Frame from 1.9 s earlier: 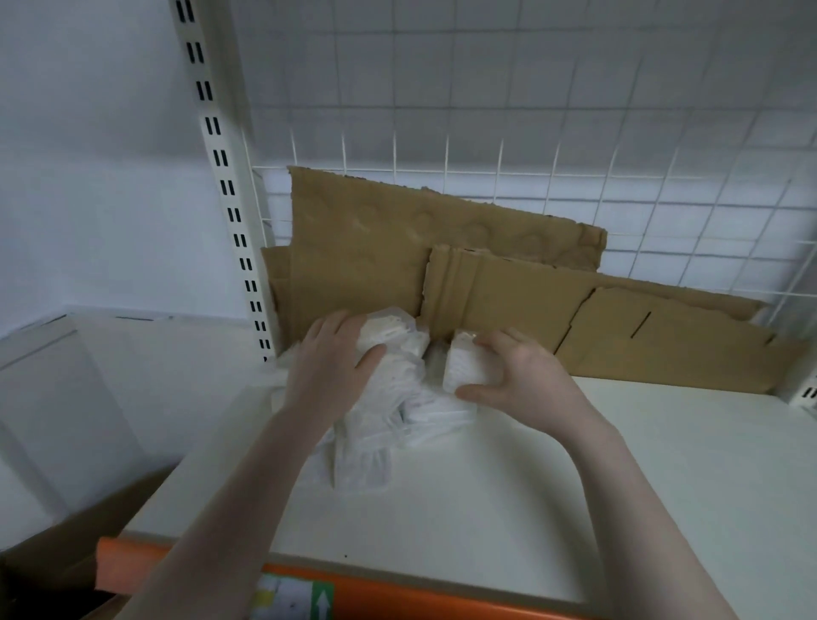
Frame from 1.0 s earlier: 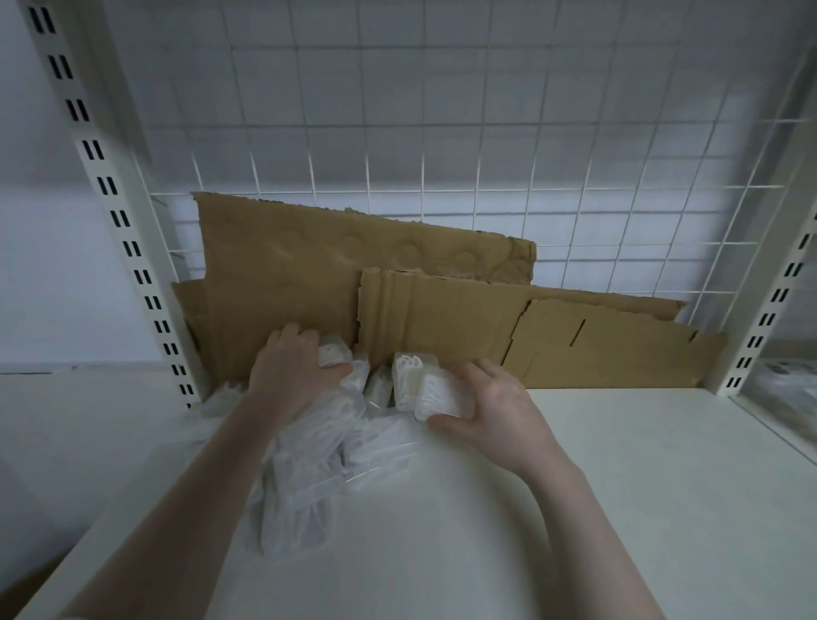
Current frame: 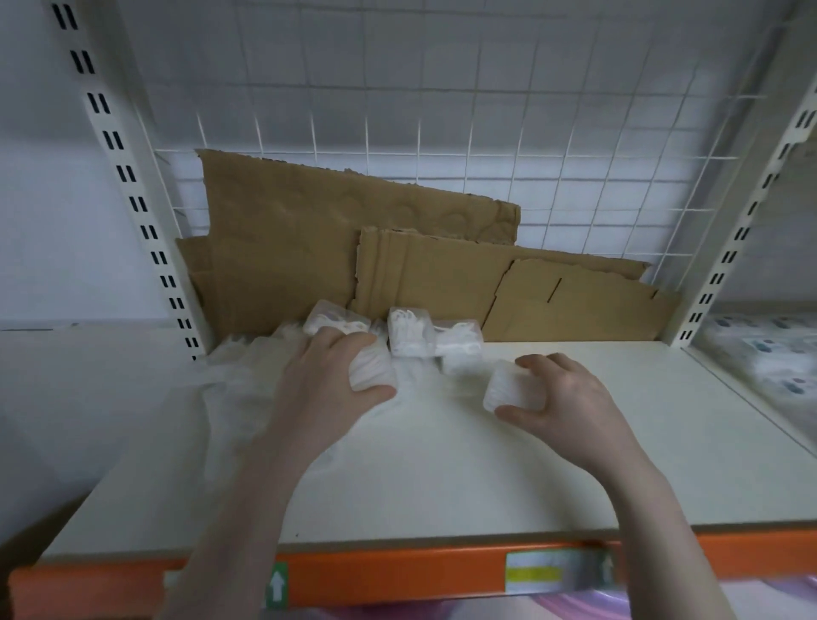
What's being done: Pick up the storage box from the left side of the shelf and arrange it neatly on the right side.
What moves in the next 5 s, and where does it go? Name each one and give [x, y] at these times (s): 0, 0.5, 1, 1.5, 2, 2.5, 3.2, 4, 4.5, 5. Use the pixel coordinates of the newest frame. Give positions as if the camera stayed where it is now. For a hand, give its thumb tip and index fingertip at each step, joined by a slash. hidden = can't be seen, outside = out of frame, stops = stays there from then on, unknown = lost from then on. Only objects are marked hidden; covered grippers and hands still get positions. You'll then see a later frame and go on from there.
small clear plastic box with label: [513, 389] [764, 468] outside outside outside outside outside outside outside outside
small clear plastic box with label: [370, 364] [558, 410] outside outside outside outside outside outside stops
left hand: [393, 388]/[372, 334] [587, 440]/[558, 377] outside outside outside outside outside outside outside outside
right hand: [493, 403]/[511, 356] [741, 487]/[755, 420] outside outside outside outside outside outside outside outside

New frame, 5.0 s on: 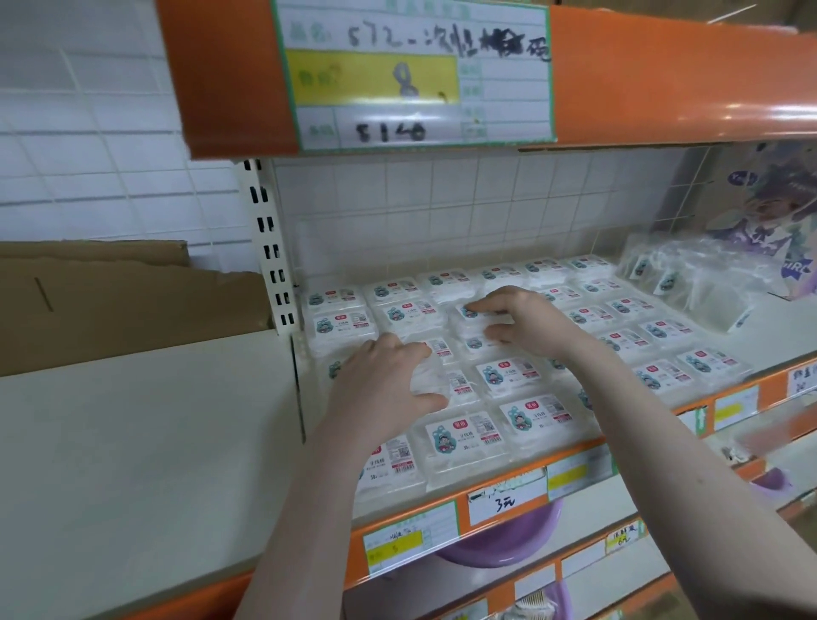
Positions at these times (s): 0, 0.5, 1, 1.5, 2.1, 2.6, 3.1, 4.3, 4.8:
small clear plastic box with label: [426, 375] [428, 375] [425, 374] [484, 365] [583, 353] [595, 355] [577, 344] [533, 302] [523, 295]
left hand: [449, 392]/[434, 341] [450, 388]/[436, 343] [450, 387]/[437, 338] [514, 377]/[491, 330] [614, 370]/[574, 327] [618, 363]/[588, 334] [586, 311]/[582, 304] [552, 314]/[533, 300] [543, 304]/[530, 281]
right hand: [491, 332]/[466, 308] [476, 326]/[461, 299] [469, 325]/[461, 295] [560, 338]/[555, 315] [633, 347]/[629, 335] [641, 350]/[639, 338] [643, 350]/[642, 338] [651, 347]/[641, 345] [650, 345]/[637, 342]

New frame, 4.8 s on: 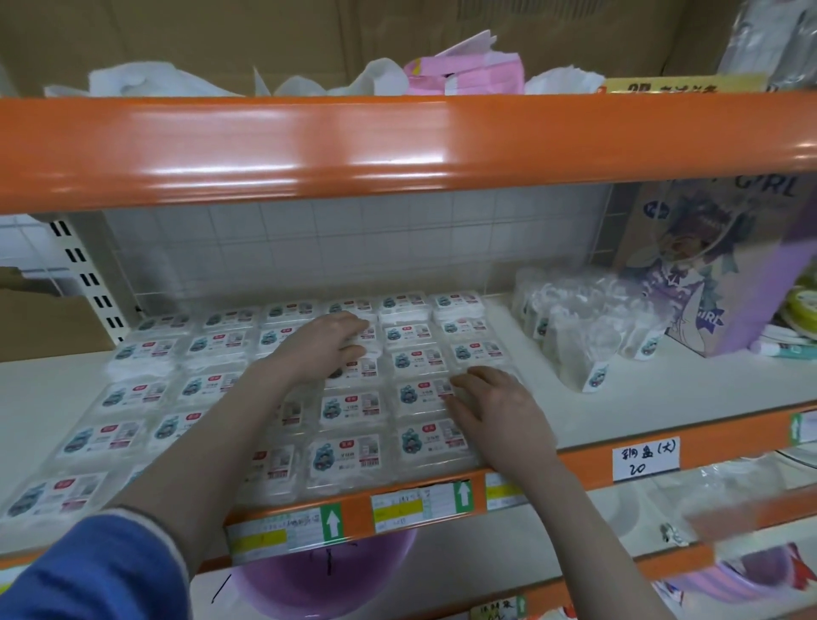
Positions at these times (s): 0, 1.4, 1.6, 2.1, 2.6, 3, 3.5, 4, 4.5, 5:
left hand: [365, 344]/[369, 318] [310, 408]/[289, 384] [247, 442]/[229, 411] outside outside outside outside outside outside outside
right hand: [453, 399]/[455, 394] [446, 400]/[454, 396] [389, 431]/[407, 411] [49, 575]/[103, 526] outside outside outside outside outside outside

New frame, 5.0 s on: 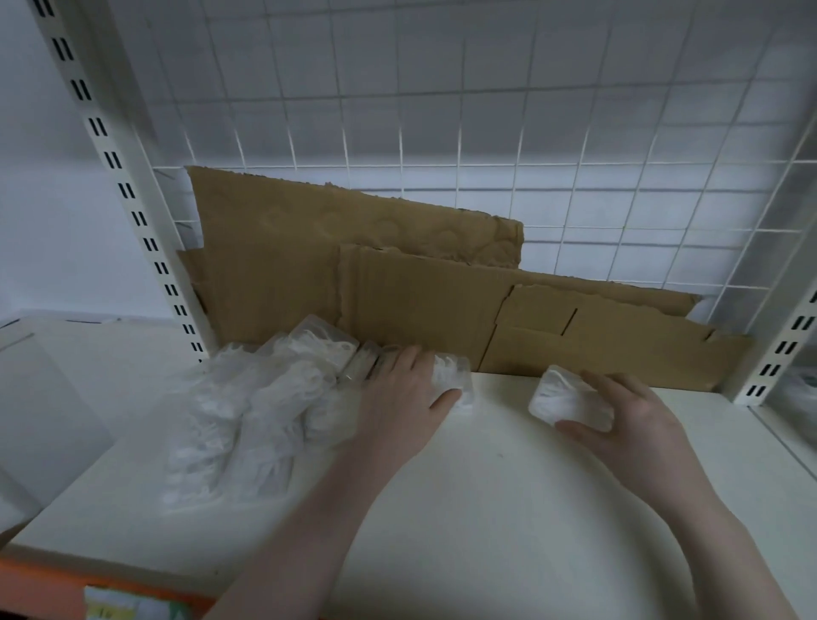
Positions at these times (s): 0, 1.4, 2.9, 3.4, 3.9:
small clear plastic box with label: [568, 399] [683, 469] outside outside outside
small clear plastic box with label: [446, 378] [473, 400] outside outside outside
left hand: [458, 388]/[429, 368] [497, 433]/[488, 375] outside outside outside
right hand: [559, 429]/[576, 378] [675, 494]/[690, 428] unknown

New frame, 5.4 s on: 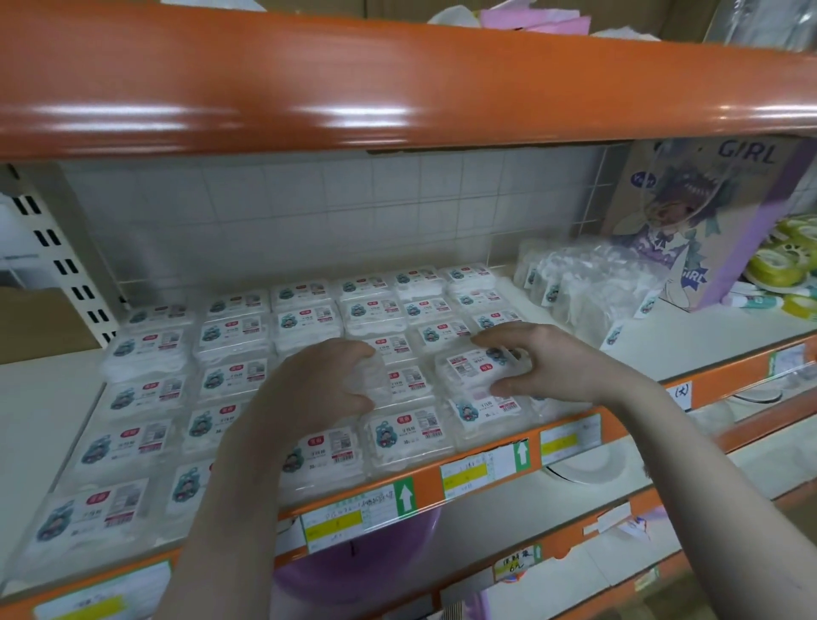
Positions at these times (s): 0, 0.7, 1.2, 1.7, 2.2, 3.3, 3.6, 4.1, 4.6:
small clear plastic box with label: [479, 367] [472, 360] [455, 357] [455, 345] [438, 312] [431, 301] stops
small clear plastic box with label: [366, 377] [368, 376] [367, 375] [368, 376] [367, 373] [397, 360] [457, 349] stops
left hand: [378, 397]/[380, 337] [380, 393]/[382, 334] [379, 391]/[381, 333] [380, 392]/[382, 333] [381, 391]/[383, 332] [411, 376]/[411, 321] [467, 365]/[470, 315] [444, 366]/[436, 315] [394, 388]/[372, 344]
right hand: [486, 390]/[468, 337] [486, 390]/[441, 337] [454, 356]/[458, 330] [461, 358]/[449, 327] [447, 324]/[434, 298] [492, 339]/[491, 314] [535, 357]/[539, 334] [528, 349]/[527, 326] [456, 354]/[449, 316]

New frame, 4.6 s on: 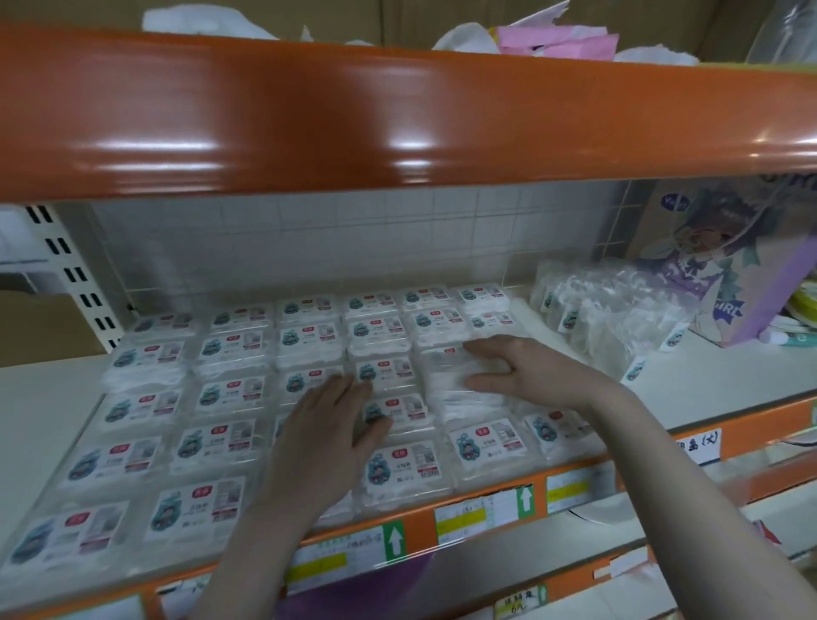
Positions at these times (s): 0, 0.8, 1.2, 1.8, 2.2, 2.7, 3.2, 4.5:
small clear plastic box with label: [462, 380] [490, 409] [495, 402] [502, 405] [505, 402] [516, 412] [518, 398] [500, 319]
left hand: [389, 421]/[374, 367] [388, 413]/[374, 373] [391, 409]/[376, 370] [389, 408]/[376, 367] [390, 411]/[375, 369] [427, 406]/[413, 361] [432, 399]/[422, 361] [432, 398]/[423, 358]
right hand: [460, 383]/[457, 340] [507, 442]/[495, 401] [501, 428]/[499, 378] [512, 450]/[461, 378] [492, 415]/[511, 382] [515, 444]/[485, 379] [519, 423]/[485, 367] [500, 338]/[483, 305]

